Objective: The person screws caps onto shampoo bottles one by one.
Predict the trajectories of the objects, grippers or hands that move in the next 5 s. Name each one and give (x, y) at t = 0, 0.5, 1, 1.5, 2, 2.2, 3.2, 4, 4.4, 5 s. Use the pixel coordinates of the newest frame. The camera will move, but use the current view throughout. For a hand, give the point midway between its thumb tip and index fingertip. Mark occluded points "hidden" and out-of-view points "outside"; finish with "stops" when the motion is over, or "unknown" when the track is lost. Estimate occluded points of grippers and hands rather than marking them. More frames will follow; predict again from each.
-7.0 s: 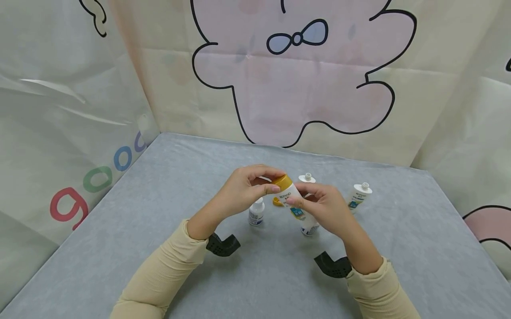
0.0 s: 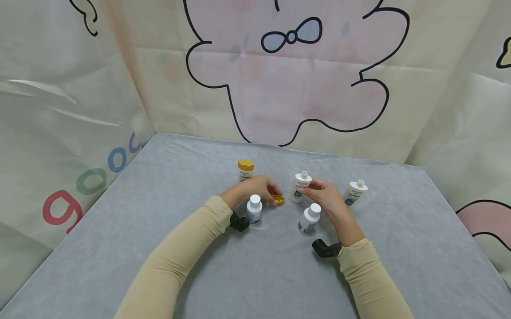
white shampoo bottle: (299, 188) (313, 176) (302, 184) (296, 191) (293, 195) (295, 196) (295, 200) stops
yellow bottle cap: (279, 200) (282, 180) (274, 166) (270, 166) (272, 169) (275, 171) (279, 182) stops
left hand: (282, 202) (286, 181) (278, 167) (277, 165) (277, 170) (279, 173) (284, 183) (285, 180) (284, 177) (283, 182)
right hand: (304, 184) (316, 172) (304, 181) (297, 186) (292, 190) (292, 189) (291, 194) stops

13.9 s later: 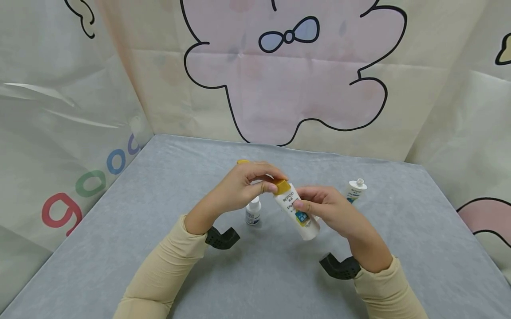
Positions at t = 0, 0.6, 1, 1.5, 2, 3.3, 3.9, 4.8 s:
white shampoo bottle: (298, 211) (291, 200) (292, 202) (294, 200) (295, 201) stops
yellow bottle cap: (282, 187) (276, 182) (278, 182) (280, 181) (280, 182) (283, 180) (285, 177) (291, 175)
left hand: (285, 187) (284, 181) (285, 182) (286, 180) (286, 181) (287, 179) (288, 176) (294, 172)
right hand: (293, 203) (288, 200) (290, 198) (290, 197) (291, 199) (292, 196) (295, 193) (299, 191)

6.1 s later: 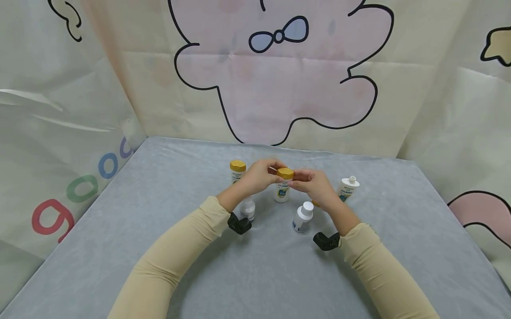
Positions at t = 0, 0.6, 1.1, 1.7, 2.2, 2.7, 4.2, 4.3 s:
white shampoo bottle: (347, 190) (347, 190) (347, 190) (345, 194) (350, 193) (350, 193) (328, 181) (318, 187)
yellow bottle cap: (315, 204) (315, 204) (315, 204) (315, 204) (323, 201) (323, 202) (278, 166) (273, 167)
left hand: (290, 175) (320, 182) (331, 187) (334, 191) (332, 196) (329, 201) (285, 165) (279, 166)
right hand: (292, 178) (333, 170) (365, 177) (350, 187) (353, 188) (353, 189) (332, 174) (325, 179)

